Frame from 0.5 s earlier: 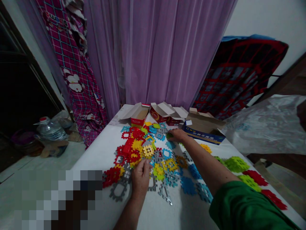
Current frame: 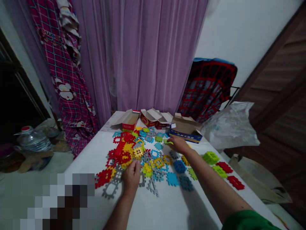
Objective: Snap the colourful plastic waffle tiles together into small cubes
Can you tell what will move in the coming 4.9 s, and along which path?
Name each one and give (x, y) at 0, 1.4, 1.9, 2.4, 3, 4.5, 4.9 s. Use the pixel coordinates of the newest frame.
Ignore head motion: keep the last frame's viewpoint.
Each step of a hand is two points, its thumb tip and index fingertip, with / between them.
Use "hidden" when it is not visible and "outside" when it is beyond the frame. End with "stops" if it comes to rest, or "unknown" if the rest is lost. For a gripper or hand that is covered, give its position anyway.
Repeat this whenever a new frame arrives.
yellow four-hole waffle tile: (139, 153) (139, 153) (139, 152) (160, 171) (166, 173) (163, 176) (161, 181)
left hand: (138, 161)/(141, 163) (135, 165)/(137, 162) (138, 153)/(136, 148) (154, 174)/(156, 173) (164, 173)/(159, 172) (159, 173)/(156, 169) (159, 173)/(157, 171)
right hand: (170, 144)/(167, 143) (175, 188)/(169, 184) (176, 190)/(170, 186) (168, 174)/(164, 170) (172, 178)/(170, 167) (164, 184)/(166, 172) (163, 189)/(162, 174)

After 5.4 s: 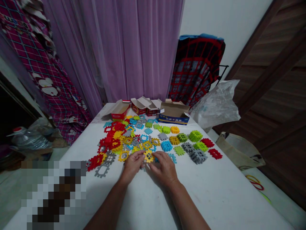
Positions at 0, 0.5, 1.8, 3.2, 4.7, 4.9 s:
yellow four-hole waffle tile: (149, 156) (149, 154) (174, 130) hidden hidden hidden
left hand: (146, 154)/(145, 152) (146, 152)/(146, 151) (134, 150)/(134, 146) (123, 146)/(125, 144) (129, 146)/(131, 144) (135, 148)/(135, 149)
right hand: (150, 163)/(151, 154) (152, 160)/(154, 151) (175, 129)/(180, 130) (160, 131)/(159, 128) (141, 136)/(141, 139) (142, 141)/(142, 143)

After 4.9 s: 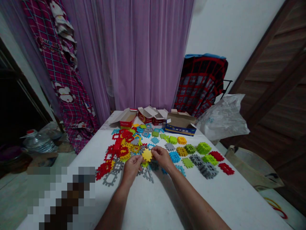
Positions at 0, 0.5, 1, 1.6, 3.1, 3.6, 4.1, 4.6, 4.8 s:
solid yellow waffle tile: (147, 155) (148, 154) (163, 139) (160, 141) stops
left hand: (144, 156)/(143, 157) (142, 155)/(142, 157) (133, 151)/(136, 154) (132, 151)/(135, 153) (115, 150)/(121, 152) (117, 150)/(122, 152) (118, 150)/(123, 152) stops
right hand: (150, 149)/(150, 152) (152, 160)/(152, 152) (164, 142)/(167, 137) (164, 142)/(167, 140) (141, 137)/(144, 139) (141, 138)/(142, 138) (154, 143)/(151, 142) (157, 153)/(159, 149) (152, 155)/(156, 147)

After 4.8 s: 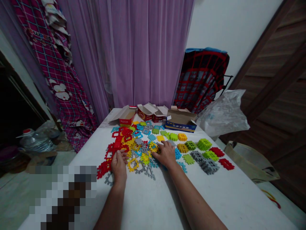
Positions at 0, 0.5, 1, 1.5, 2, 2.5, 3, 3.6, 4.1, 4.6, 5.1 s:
yellow open-frame waffle tile: (153, 148) (155, 146) (155, 145) (154, 144) (156, 149) (182, 139) (183, 134) stops
right hand: (153, 152)/(157, 145) (155, 151)/(158, 145) (168, 142)/(160, 132) (155, 148)/(155, 146) (160, 151)/(158, 149) (183, 143)/(181, 143) (188, 137)/(185, 138) (187, 138)/(185, 138) (187, 137)/(185, 137) (188, 137)/(185, 135) (163, 156)/(159, 155)

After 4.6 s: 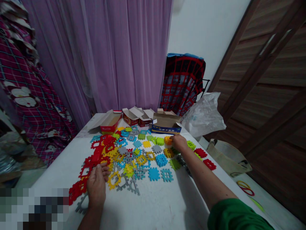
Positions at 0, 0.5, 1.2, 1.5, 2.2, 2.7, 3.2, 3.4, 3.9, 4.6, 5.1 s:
solid yellow waffle tile: hidden hidden hidden hidden (115, 148) (125, 143) (135, 145) (134, 147) (133, 145) (143, 139) (143, 139)
left hand: (100, 164)/(105, 165) (101, 164)/(106, 165) (111, 167)/(114, 168) (112, 158)/(111, 155) (115, 151)/(113, 152) (120, 144)/(120, 146) (131, 147)/(132, 147) (125, 150)/(127, 150) (130, 149)/(130, 146) (109, 163)/(101, 156) (124, 151)/(120, 147)
right hand: (173, 141)/(170, 140) (148, 166)/(144, 165) (142, 176)/(138, 174) (143, 174)/(139, 173) (144, 173)/(138, 173) (145, 172)/(140, 171) (146, 171)/(141, 171) (145, 171)/(140, 171) (145, 171)/(140, 171) (148, 170)/(144, 169) (147, 172)/(142, 171)

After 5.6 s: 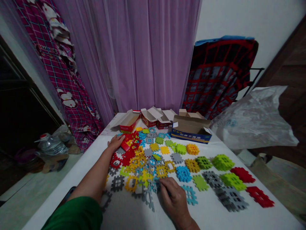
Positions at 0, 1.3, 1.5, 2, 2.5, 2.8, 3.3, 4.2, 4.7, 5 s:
lime green tile stack: (222, 162) (222, 162) (222, 162) (222, 162) (222, 162) (222, 162) (222, 160) (220, 159) (220, 150) (207, 145)
left hand: (124, 136)/(123, 136) (135, 177)/(131, 164) (137, 183)/(133, 167) (142, 179)/(138, 164) (139, 179)/(139, 168) (139, 179)/(140, 168) (138, 179)/(139, 168) (138, 180)/(140, 168) (139, 181)/(139, 168) (136, 181)/(138, 168)
right hand: (164, 185)/(157, 182) (147, 188)/(143, 186) (158, 187)/(154, 181) (152, 186)/(148, 178) (173, 199)/(166, 192) (230, 161)/(240, 148) (217, 163)/(229, 148) (216, 165)/(227, 148) (215, 155)/(226, 143) (204, 151)/(214, 137)

